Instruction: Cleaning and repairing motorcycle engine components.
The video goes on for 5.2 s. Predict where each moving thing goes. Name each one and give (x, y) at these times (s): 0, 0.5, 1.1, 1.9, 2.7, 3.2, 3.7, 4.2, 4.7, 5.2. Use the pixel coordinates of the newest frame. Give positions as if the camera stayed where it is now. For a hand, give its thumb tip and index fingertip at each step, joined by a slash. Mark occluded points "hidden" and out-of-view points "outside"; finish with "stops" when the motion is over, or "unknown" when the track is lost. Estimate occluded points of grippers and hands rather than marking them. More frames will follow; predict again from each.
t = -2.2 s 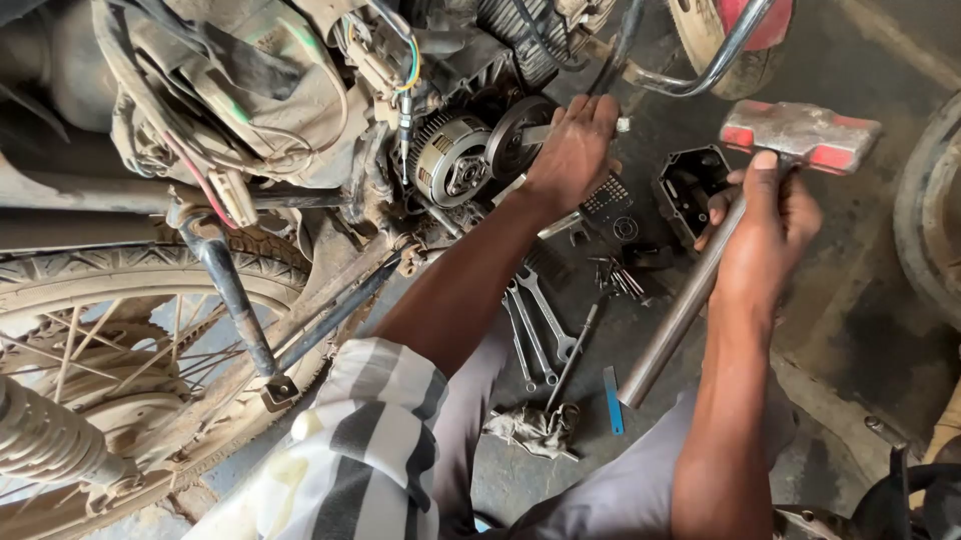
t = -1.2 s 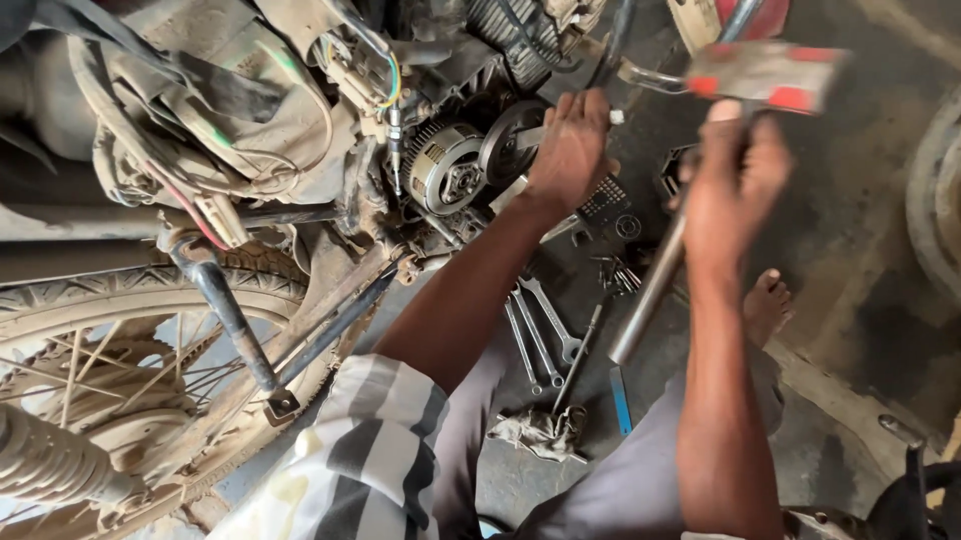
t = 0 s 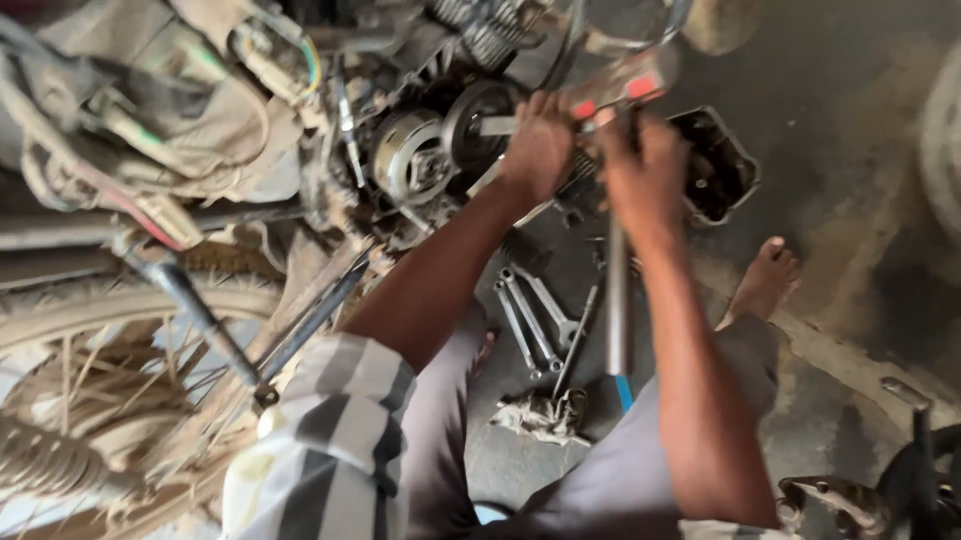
hammer with red-marked head and metal handle: (620, 195) (680, 185) (641, 196) (605, 234) (597, 216) (739, 149) (745, 153) (721, 161) (707, 169) (744, 180)
silver and blue metal blade: (526, 123) (535, 125) (533, 117) (542, 111) (541, 100) (551, 114) (553, 116) (549, 119) (557, 119) (560, 116)
left hand: (562, 137)/(566, 107) (583, 148)/(568, 114) (569, 131)/(562, 104) (577, 133)/(565, 92) (569, 116)/(559, 77) (595, 148)/(577, 95) (577, 123)/(578, 97) (592, 143)/(575, 100) (609, 147)/(583, 99) (589, 126)/(587, 99)
right hand: (603, 113)/(599, 131) (705, 105)/(682, 127) (657, 106)/(640, 134) (586, 157)/(587, 169) (580, 141)/(571, 157) (775, 33)/(748, 62) (804, 47)/(805, 53) (711, 81)/(713, 103) (713, 82)/(708, 98) (736, 85)/(725, 101)

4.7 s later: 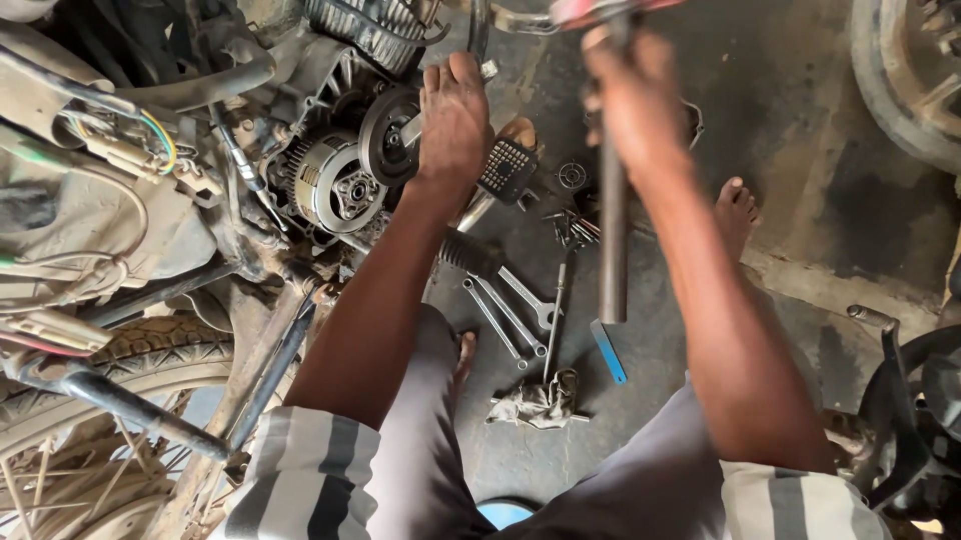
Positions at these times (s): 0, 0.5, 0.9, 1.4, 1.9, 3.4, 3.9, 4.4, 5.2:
hammer with red-marked head and metal handle: (616, 127) (657, 129) (624, 141) (591, 153) (594, 166) (725, 374) (716, 344) (723, 368) (724, 371)
silver and blue metal blade: (449, 100) (451, 96) (442, 102) (443, 105) (453, 105) (606, 337) (617, 340) stops
blue hacksaw blade piece: (608, 351) (608, 351) (608, 351) (608, 351) (608, 351) (608, 351) (608, 351) (608, 351) (640, 364)
left hand: (515, 117)/(469, 72) (488, 99)/(474, 70) (489, 109)/(461, 72) (495, 108)/(466, 77) (509, 120)/(471, 77) (623, 307)/(633, 302) (642, 307)/(647, 305) (650, 299)/(647, 296) (654, 291)/(648, 293)
right hand: (597, 27)/(598, 45) (627, 21)/(620, 42) (615, 18)/(620, 30) (543, 62)/(540, 80) (551, 80)/(545, 95) (657, 338)/(676, 316) (655, 363)/(654, 346) (623, 376)/(648, 366) (622, 364)/(640, 369)

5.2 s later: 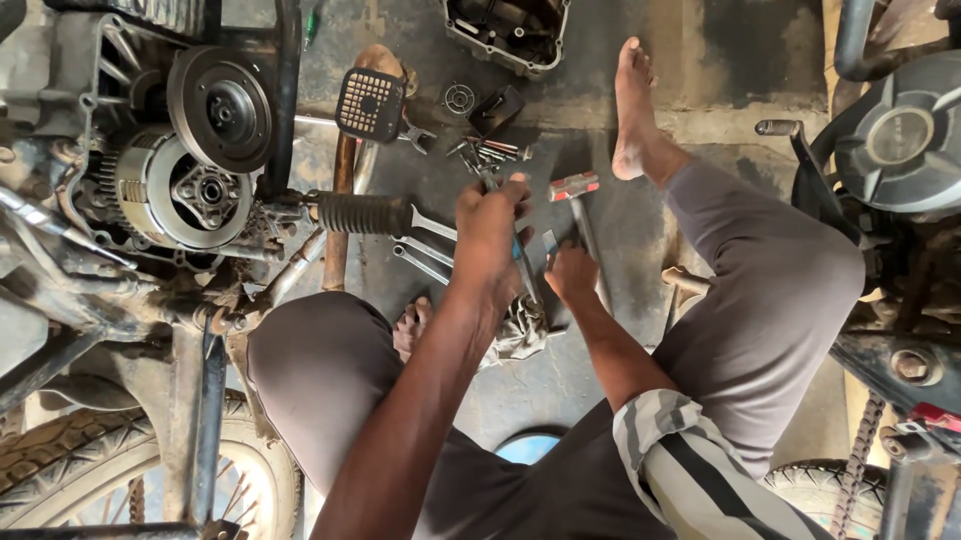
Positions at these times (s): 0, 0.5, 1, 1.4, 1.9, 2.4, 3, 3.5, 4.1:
silver and blue metal blade: (514, 243) (517, 245) (529, 232) (555, 240) (556, 238) (543, 257) (538, 264) stops
blue hacksaw blade piece: (554, 252) (575, 256) stops
dirty grey rag: (515, 332) (515, 332) (515, 332) (515, 332) (515, 332) (515, 332) (516, 299) (508, 180) (538, 190)
left hand: (519, 179)/(518, 183) (514, 182)/(509, 185) (524, 156)/(527, 177) (518, 153)/(482, 148) (550, 151)/(508, 137) (546, 145)/(509, 135) (538, 157)/(507, 148) (482, 154)/(501, 147) (534, 197)/(540, 177)
right hand: (548, 257)/(566, 253) (550, 171)/(547, 182) (517, 214)/(500, 181) (544, 217)/(547, 215) (569, 235)/(567, 237) (555, 278)/(557, 279) (523, 249)/(527, 256) (512, 210)/(511, 184) (530, 176)/(547, 145)

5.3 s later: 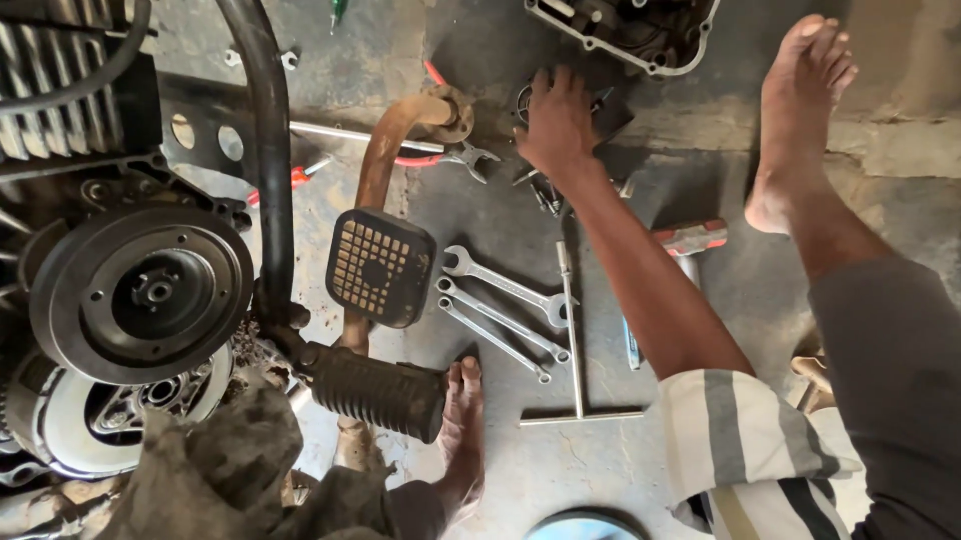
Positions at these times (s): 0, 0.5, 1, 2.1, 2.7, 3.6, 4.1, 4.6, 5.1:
round metal cover plate: (536, 105) (522, 81) (582, 167) hidden hidden hidden hidden hidden hidden
right hand: (517, 133)/(542, 75) (499, 114)/(538, 45) (525, 164)/(633, 43) unknown

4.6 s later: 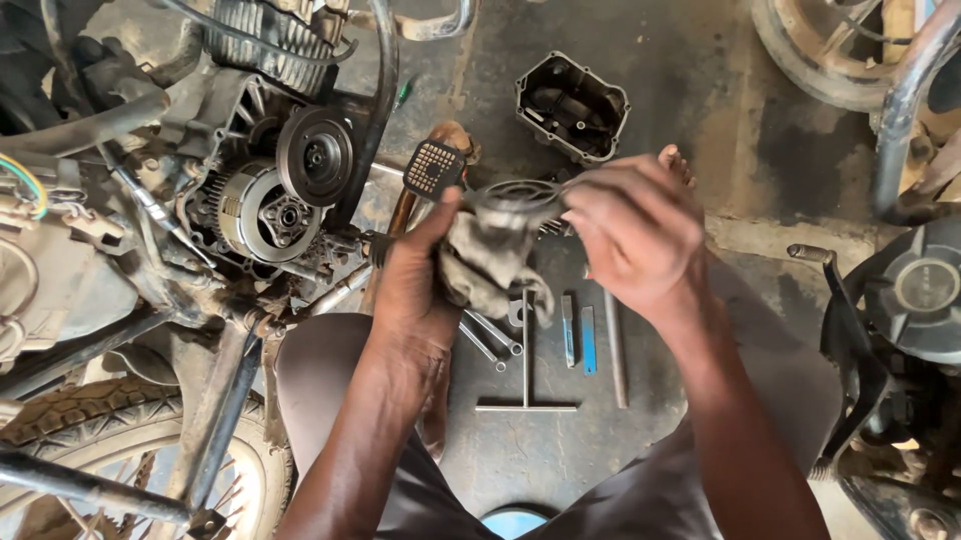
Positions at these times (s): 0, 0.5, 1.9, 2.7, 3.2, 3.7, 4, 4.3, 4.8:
dirty grey rag: (488, 262) (485, 223) (517, 227) (476, 212) (522, 253) (502, 229) (465, 205) (495, 226) (543, 259)
round metal cover plate: (518, 198) (540, 177) (528, 292) (565, 209) (546, 139) (553, 130) (597, 130) (581, 146) (556, 153)
left hand: (445, 200)/(468, 208) (439, 184)/(473, 151) (536, 266)/(527, 206) (515, 221)/(489, 173) (545, 231)/(529, 193) (500, 201)/(493, 178) (485, 215)/(466, 192) (598, 281)/(548, 172) (541, 195)/(532, 231)
right hand: (565, 208)/(569, 204) (578, 206)/(587, 191) (575, 297)/(567, 282) (604, 229)/(611, 210) (581, 183)/(595, 180) (585, 177)/(598, 167) (623, 175)/(642, 174) (627, 191)/(638, 178) (592, 197)/(601, 186)

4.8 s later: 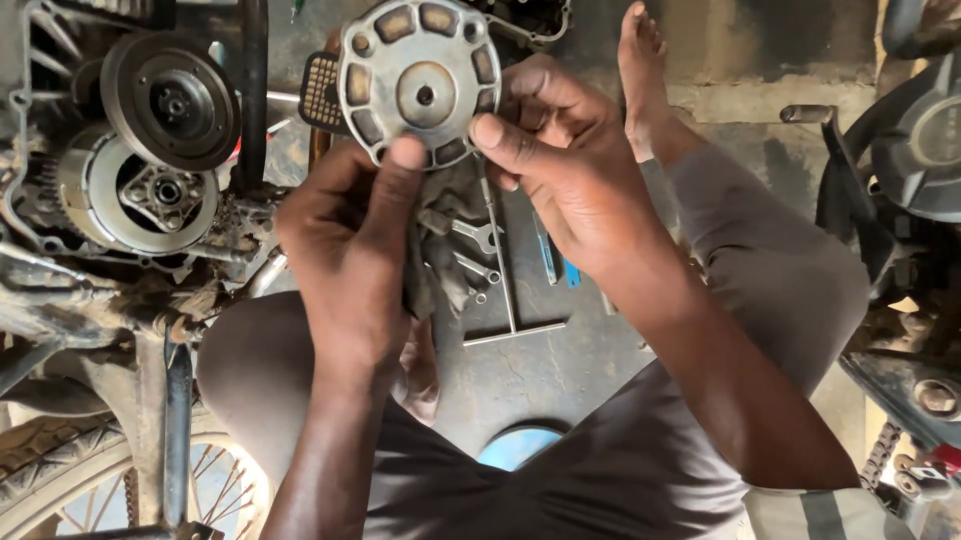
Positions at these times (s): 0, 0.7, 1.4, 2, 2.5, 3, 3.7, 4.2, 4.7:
dirty grey rag: (440, 233) (277, 229) (239, 182) (371, 192) (475, 200) (450, 228) (432, 278) (446, 320) (463, 352)
round metal cover plate: (420, 85) (128, 89) (179, 93) (214, 96) (345, 87) (359, 97) (427, 137) (365, 103) (411, 132)
left hand: (412, 151)/(419, 198) (193, 168)/(255, 224) (194, 205)/(98, 203) (265, 175)/(273, 172) (342, 156)/(364, 143) (374, 163)/(396, 157) (426, 202)/(442, 184) (370, 175)/(393, 197) (396, 197)/(405, 201)
right hand: (487, 133)/(496, 115) (516, 143)/(521, 148) (510, 259)/(515, 243) (542, 267)/(558, 243) (527, 265)/(541, 249) (463, 154)/(437, 145) (462, 231)/(469, 187) (462, 317)/(461, 307) (558, 254)/(582, 228)

